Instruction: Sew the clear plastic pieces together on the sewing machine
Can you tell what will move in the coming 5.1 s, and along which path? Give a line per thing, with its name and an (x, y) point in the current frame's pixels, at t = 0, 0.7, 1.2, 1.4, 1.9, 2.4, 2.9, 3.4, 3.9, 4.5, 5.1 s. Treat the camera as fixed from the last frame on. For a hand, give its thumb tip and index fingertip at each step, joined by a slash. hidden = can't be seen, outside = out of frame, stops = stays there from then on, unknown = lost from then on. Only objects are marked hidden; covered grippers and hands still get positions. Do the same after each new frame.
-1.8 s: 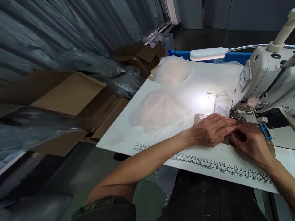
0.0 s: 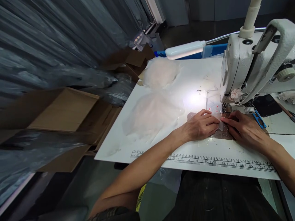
translucent plastic piece: (220, 126) (220, 126) (220, 127) (220, 126) (219, 124) (220, 124) (219, 120) (218, 119) stops
left hand: (217, 126)/(216, 127) (216, 126)/(217, 128) (216, 126)/(217, 128) (218, 128)/(218, 127) (217, 122)/(220, 118) (218, 124)/(220, 118) (219, 117)/(221, 111) (218, 118)/(221, 111) (218, 117)/(222, 112) (220, 118)/(221, 111) (220, 118)/(218, 111)
right hand: (228, 125)/(220, 119) (232, 124)/(220, 120) (230, 130)/(220, 128) (230, 129)/(220, 128) (230, 129)/(221, 128) (229, 129)/(221, 127) (228, 124)/(221, 120) stops

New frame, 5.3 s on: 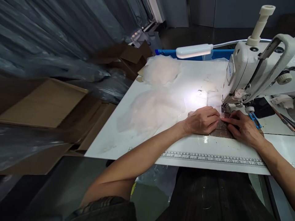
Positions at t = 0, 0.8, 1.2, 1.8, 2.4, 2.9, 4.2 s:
translucent plastic piece: (219, 118) (219, 118) (218, 113) (218, 112) (218, 110) (216, 108) (209, 98)
left hand: (217, 119)/(217, 120) (215, 125)/(216, 125) (216, 124)/(216, 125) (217, 123)/(219, 118) (218, 123)/(218, 113) (218, 122)/(218, 110) (217, 114)/(212, 100)
right hand: (228, 123)/(220, 120) (228, 122)/(221, 119) (227, 122)/(220, 117) (226, 121)/(221, 115) (227, 120)/(222, 114) (234, 110)/(233, 116) (233, 117)/(231, 114)

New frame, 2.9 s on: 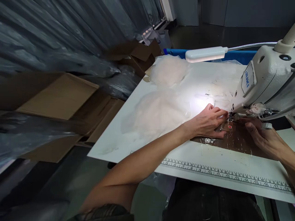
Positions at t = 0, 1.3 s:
translucent plastic piece: (224, 115) (217, 105)
left hand: (226, 132)/(226, 117) (225, 122)/(221, 107)
right hand: (246, 121)/(243, 125) (243, 127)/(241, 123)

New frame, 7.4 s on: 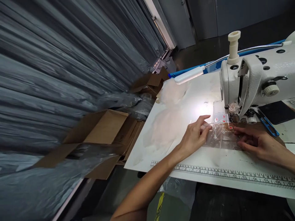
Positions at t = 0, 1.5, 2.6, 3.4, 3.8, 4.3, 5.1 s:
translucent plastic piece: (222, 135) (222, 137) (217, 136) (228, 136) (227, 136) (224, 138) (225, 134)
right hand: (236, 143)/(229, 133) (236, 133)/(232, 131) (226, 146)/(220, 142) (243, 123)/(241, 129) (238, 127)/(236, 130) (227, 134)/(230, 139) (234, 130)/(227, 125)

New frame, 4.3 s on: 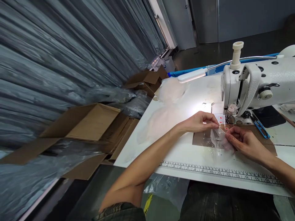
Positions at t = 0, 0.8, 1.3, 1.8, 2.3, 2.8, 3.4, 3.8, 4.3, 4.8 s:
left hand: (219, 128)/(218, 128) (217, 142)/(216, 141) (221, 140)/(219, 140) (221, 134)/(221, 134) (220, 139)/(221, 138) (220, 138)/(221, 137) (220, 138)/(220, 137) (221, 148)/(219, 129) (221, 144)/(217, 130) (221, 140)/(221, 126)
right hand: (224, 133)/(226, 139) (230, 131)/(223, 126) (232, 128)/(225, 124) (234, 143)/(222, 139) (235, 136)/(224, 134) (235, 134)/(224, 130) (234, 139)/(223, 137) stops

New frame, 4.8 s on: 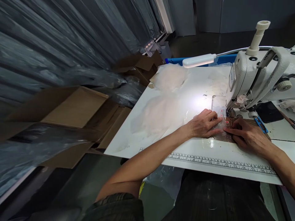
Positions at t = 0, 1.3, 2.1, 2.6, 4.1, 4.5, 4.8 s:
translucent plastic piece: (220, 126) (222, 120) (222, 119) (224, 121) (222, 117) stops
left hand: (221, 133)/(222, 119) (223, 121)/(223, 114) (223, 121)/(224, 113) (221, 130)/(222, 128) (220, 129)/(222, 121) (221, 128)/(222, 119) (221, 128)/(223, 115)
right hand: (233, 132)/(224, 130) (232, 128)/(223, 124) (232, 127)/(224, 124) (234, 127)/(224, 123) (230, 125)/(225, 119) (230, 124)/(225, 119) (238, 119)/(234, 119)

